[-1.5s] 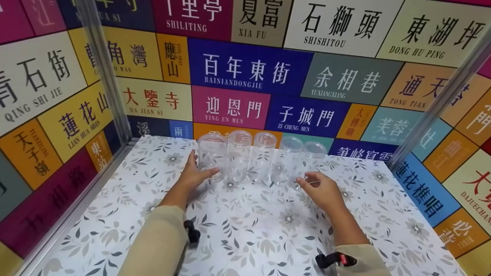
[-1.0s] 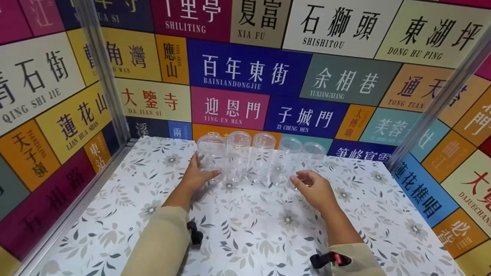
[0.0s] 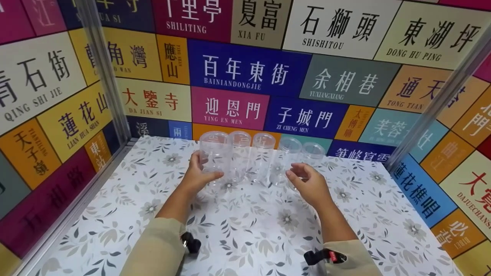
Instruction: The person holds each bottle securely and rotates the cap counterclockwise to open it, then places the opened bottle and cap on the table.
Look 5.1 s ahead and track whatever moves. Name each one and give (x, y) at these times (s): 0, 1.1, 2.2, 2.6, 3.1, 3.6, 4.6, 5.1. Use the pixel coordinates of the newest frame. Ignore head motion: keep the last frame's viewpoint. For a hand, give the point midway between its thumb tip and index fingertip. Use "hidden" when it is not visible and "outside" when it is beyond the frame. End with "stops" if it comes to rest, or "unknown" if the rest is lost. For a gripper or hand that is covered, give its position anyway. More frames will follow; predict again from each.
wide clear plastic jar: (216, 162) (246, 177) (252, 179) stops
wide clear jar lid: (216, 140) (255, 155) (264, 159) stops
left hand: (219, 157) (248, 168) (258, 172) stops
right hand: (293, 164) (279, 153) (266, 155) (268, 157) (269, 151) (268, 154) (271, 159) (271, 151)

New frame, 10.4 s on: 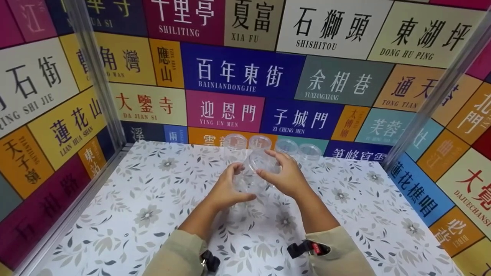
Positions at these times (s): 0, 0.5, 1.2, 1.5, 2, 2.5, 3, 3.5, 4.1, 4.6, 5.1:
wide clear plastic jar: (249, 181) (244, 178) (232, 174) (222, 170) (202, 165) (186, 163) (179, 163) (175, 163) stops
wide clear jar lid: (264, 161) (272, 157) (292, 161) (307, 163) (332, 170) (344, 177) (341, 180) (336, 184) (331, 186) stops
left hand: (254, 175) (247, 174) (235, 170) (223, 167) (206, 160) (190, 160) (181, 160) (179, 160) (178, 159) (178, 158) (174, 157)
right hand: (266, 156) (277, 151) (295, 156) (309, 158) (334, 164) (349, 170) (345, 175) (341, 177) stops

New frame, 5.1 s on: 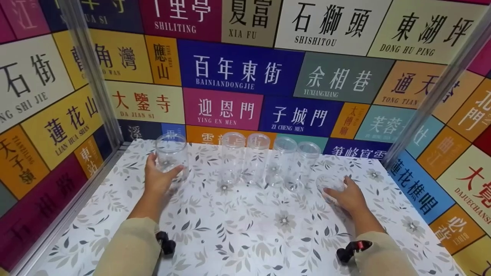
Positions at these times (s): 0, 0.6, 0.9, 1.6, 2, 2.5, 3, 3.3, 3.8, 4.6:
slim clear plastic bottle: (232, 159) (232, 159) (232, 159) (232, 159) (232, 159) (232, 159) (233, 160) (235, 162) (234, 163) (241, 166)
small clear bottle cap: (234, 139) (234, 139) (234, 139) (234, 139) (234, 139) (234, 139) (234, 139) (237, 142) (236, 142) (246, 144)
left hand: (172, 156) (173, 151) (180, 151) (211, 161) (222, 163) (231, 166) (236, 162) (239, 163) (240, 164) (243, 166)
right hand: (340, 179) (336, 173) (333, 171) (322, 169) (318, 169) (306, 170) (296, 168) (293, 167) (291, 167) (287, 160)

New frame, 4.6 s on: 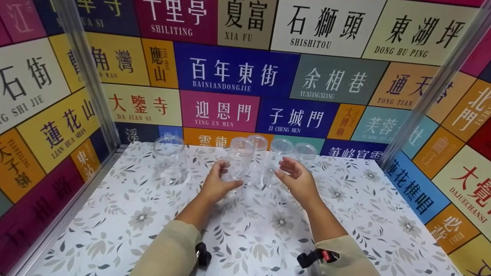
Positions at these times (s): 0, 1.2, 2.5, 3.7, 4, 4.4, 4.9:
slim clear plastic bottle: (238, 167) (251, 173) stops
small clear bottle cap: (242, 146) (264, 155) stops
left hand: (240, 168) (253, 174) stops
right hand: (284, 161) (267, 150) (268, 150) stops

